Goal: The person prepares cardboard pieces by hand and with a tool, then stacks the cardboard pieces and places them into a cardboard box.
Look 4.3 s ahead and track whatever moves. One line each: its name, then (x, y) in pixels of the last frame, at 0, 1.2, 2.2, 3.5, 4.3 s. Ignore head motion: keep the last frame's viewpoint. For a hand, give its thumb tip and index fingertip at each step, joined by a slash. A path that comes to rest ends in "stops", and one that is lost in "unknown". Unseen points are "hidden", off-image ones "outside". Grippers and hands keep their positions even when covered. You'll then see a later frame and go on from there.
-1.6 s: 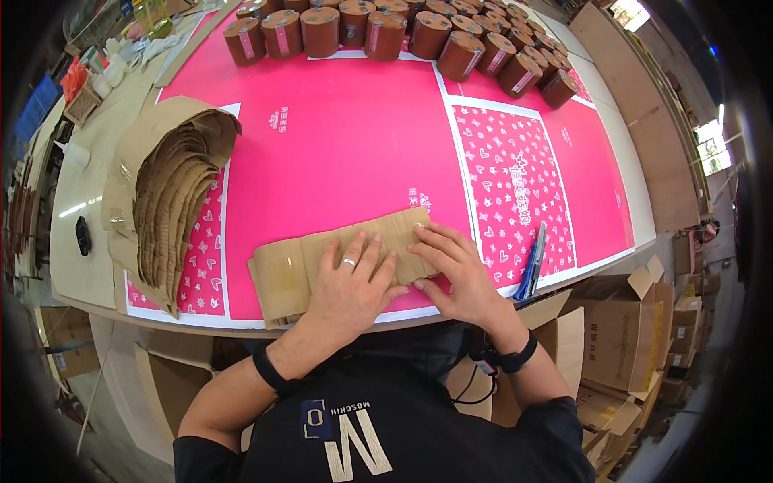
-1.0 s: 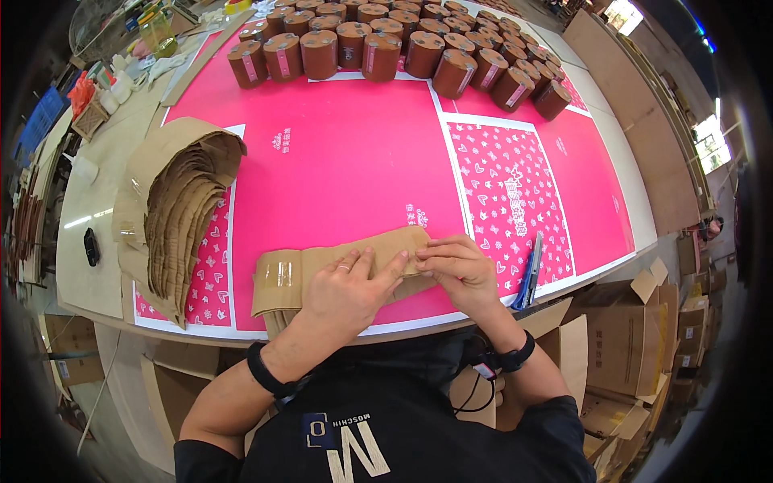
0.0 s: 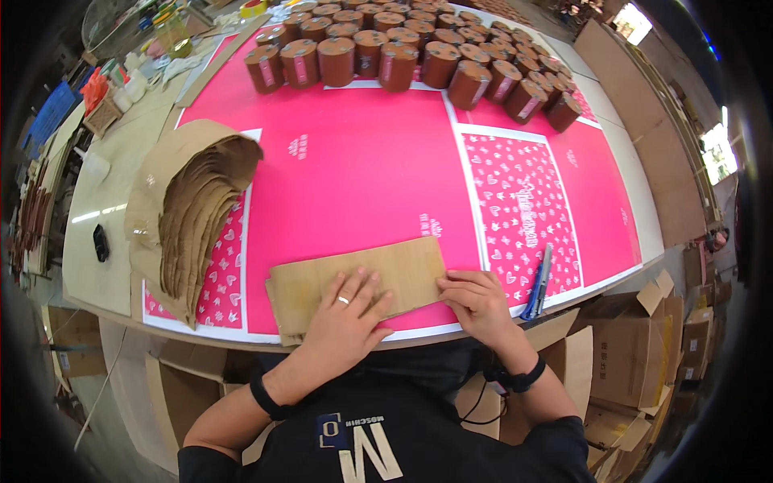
flat stack of brown cardboard strips: (356, 280) (355, 301) (343, 263) (321, 300) (303, 296)
left hand: (391, 327)/(393, 290) (344, 323)/(324, 260) (265, 292)/(272, 265) (246, 319)/(244, 278) (270, 312)/(268, 290)
right hand: (451, 298)/(447, 292) (373, 295)/(371, 252) (427, 282)/(419, 253) (407, 303)/(401, 276) (310, 312)/(307, 288)

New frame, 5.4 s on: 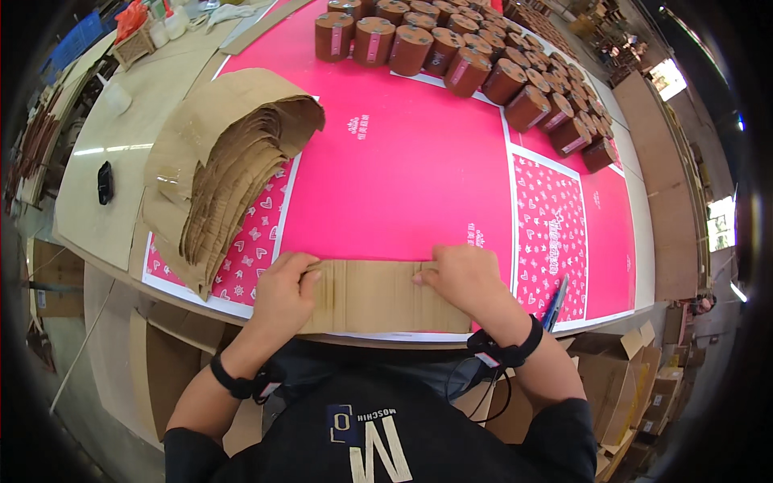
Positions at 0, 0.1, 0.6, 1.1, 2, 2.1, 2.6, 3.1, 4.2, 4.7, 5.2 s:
flat stack of brown cardboard strips: (374, 296) (374, 289) (384, 279) (408, 257) (373, 243) (373, 243) (381, 223) (415, 174) (404, 251) (408, 258) (426, 268)
left hand: (312, 274)/(311, 262) (313, 271)/(311, 259) (320, 276)/(318, 267) (370, 297)/(369, 285) (364, 302)/(349, 286) (362, 294)/(347, 281) (363, 249)/(344, 248) (377, 239)/(360, 223) (370, 295)/(396, 260) (390, 301)/(399, 255) (413, 309)/(416, 262)
right hand: (416, 283)/(436, 265) (419, 276)/(438, 256) (334, 334)/(340, 289) (395, 306)/(394, 277) (386, 303)/(396, 270) (385, 298)/(403, 253) (391, 267)/(412, 222) (428, 210)/(437, 183) (512, 199)/(451, 202) (472, 239)/(467, 212) (478, 240)/(479, 218)

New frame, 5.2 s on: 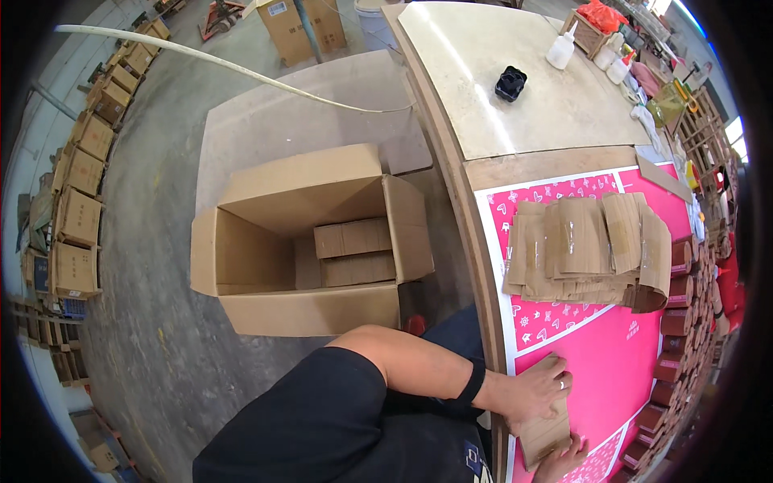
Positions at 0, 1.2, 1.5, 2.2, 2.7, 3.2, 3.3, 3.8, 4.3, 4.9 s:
flat stack of brown cardboard strips: (543, 423) (548, 424) (543, 417) (525, 407) stops
thin bunch of curled cardboard strips: hidden hidden hidden hidden (655, 259) (644, 382) (635, 386) (603, 400) (580, 383) (593, 372)
left hand: (516, 433)/(551, 416) (533, 419)/(554, 404) (523, 417)/(546, 399) (648, 301)/(692, 239) (652, 232)/(667, 202) (595, 383)/(658, 359) (583, 403)/(654, 358) (596, 389)/(604, 385) (568, 392)/(590, 374) (578, 406)/(593, 389)
right hand: (563, 441)/(576, 432) (540, 433)/(573, 414) (537, 430)/(571, 410) (539, 439)/(568, 430) (551, 434)/(573, 420) (650, 400)/(648, 366) (633, 404)/(635, 375) (607, 447)/(635, 418) (571, 422)/(611, 409) (587, 420)/(618, 402)

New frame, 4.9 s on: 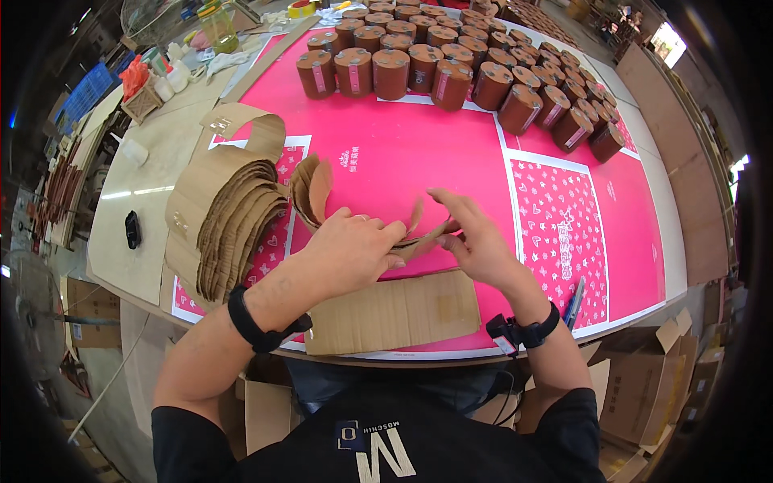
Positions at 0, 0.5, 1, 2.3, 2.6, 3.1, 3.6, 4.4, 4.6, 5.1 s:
flat stack of brown cardboard strips: (393, 314) (393, 314) (393, 314) (393, 314) (393, 314) (393, 314) (393, 314) (377, 322) (391, 337) (400, 301)
thin bunch of curled cardboard strips: (356, 239) (350, 222) (343, 213) (384, 307) (381, 309) (388, 298) (387, 312) (375, 319) (389, 335) (399, 302)
left hand: (399, 262)/(386, 237) (406, 255)/(387, 231) (417, 257)/(397, 243) (377, 294)/(363, 270) (370, 297)/(357, 290) (352, 285)/(341, 280) (356, 303)/(338, 291) (346, 332)/(335, 281) (348, 353)/(348, 306) (321, 311)/(332, 285)
right hand: (442, 240)/(431, 194) (436, 235)/(426, 221) (427, 266)/(420, 232) (406, 289)/(409, 243) (445, 279)/(453, 247) (477, 270)/(480, 241) (424, 299)/(420, 267) (388, 324)/(382, 276) (419, 336)/(417, 293) (473, 302)/(478, 271)

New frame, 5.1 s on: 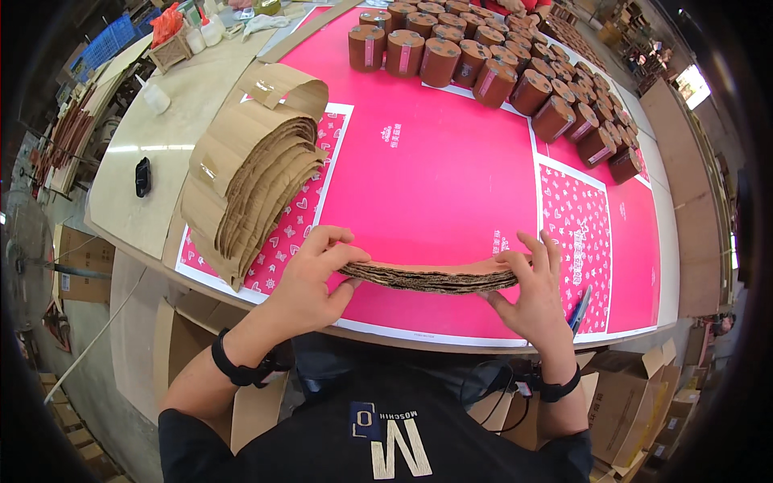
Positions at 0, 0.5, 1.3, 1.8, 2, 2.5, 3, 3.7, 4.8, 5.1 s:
flat stack of brown cardboard strips: (425, 280) (416, 283) (391, 271) (402, 272) (409, 271) (421, 289) (397, 280) stops
thin bunch of curled cardboard strips: (425, 281) (414, 286) (395, 274) (402, 275) (406, 272) (421, 289) (397, 280) stops
thick bunch of curled cardboard strips: hidden hidden hidden hidden hidden hidden hidden (270, 138) (211, 116) (193, 97)
left hand: (346, 281)/(364, 254) (350, 284)/(350, 233) (347, 279)/(356, 254) (363, 276)/(371, 245) (347, 259)/(350, 236) (369, 260)/(366, 253) (355, 233)/(332, 205) (276, 160)/(256, 107) (202, 130)/(191, 96) (179, 123)/(171, 74)
right hand: (493, 290)/(503, 260) (473, 316)/(487, 272) (394, 278)/(395, 260) (389, 276)/(389, 257) (417, 282)/(432, 265) (468, 266)/(481, 243) (399, 303)/(412, 290) (401, 298)/(413, 291) (405, 291)/(411, 284) (399, 287)/(404, 276)

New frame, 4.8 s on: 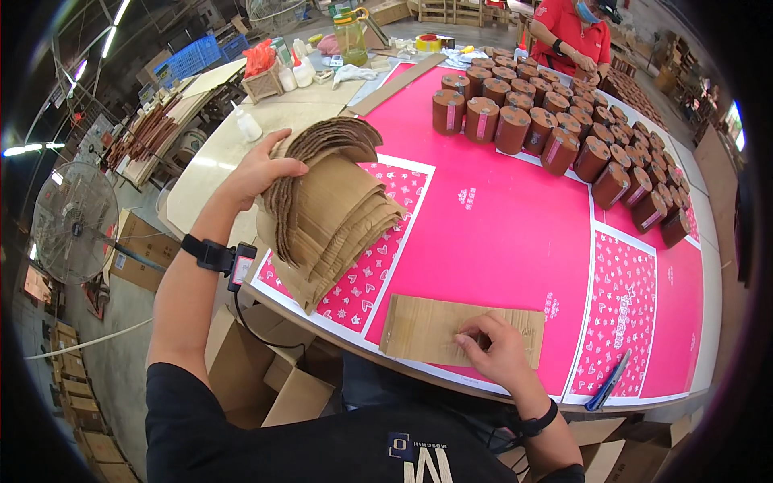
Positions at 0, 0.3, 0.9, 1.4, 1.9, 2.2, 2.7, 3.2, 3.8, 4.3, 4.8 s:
thick bunch of curled cardboard strips: (308, 157) (297, 138) (320, 172) (359, 195) (359, 146) (402, 262) (510, 308) (508, 251) (486, 249) (475, 245) (481, 253)
left hand: (301, 169)/(290, 134) (284, 160)/(276, 112) (311, 200)/(299, 146) (349, 243)/(331, 173) (323, 235)/(273, 112) (364, 361)/(359, 213) (444, 324)/(505, 281) (471, 302)/(517, 254) (495, 292)/(527, 242) (503, 289)/(534, 247) (490, 293)/(526, 276)
right hand: (460, 339)/(467, 334) (457, 335)/(462, 325) (368, 287)/(357, 251) (368, 249)/(357, 233) (346, 242)/(341, 214) (395, 236)/(362, 242) (607, 252)/(552, 239) (539, 263)/(548, 248) (527, 281)/(551, 234) (514, 289)/(537, 259) (514, 294)/(530, 273)

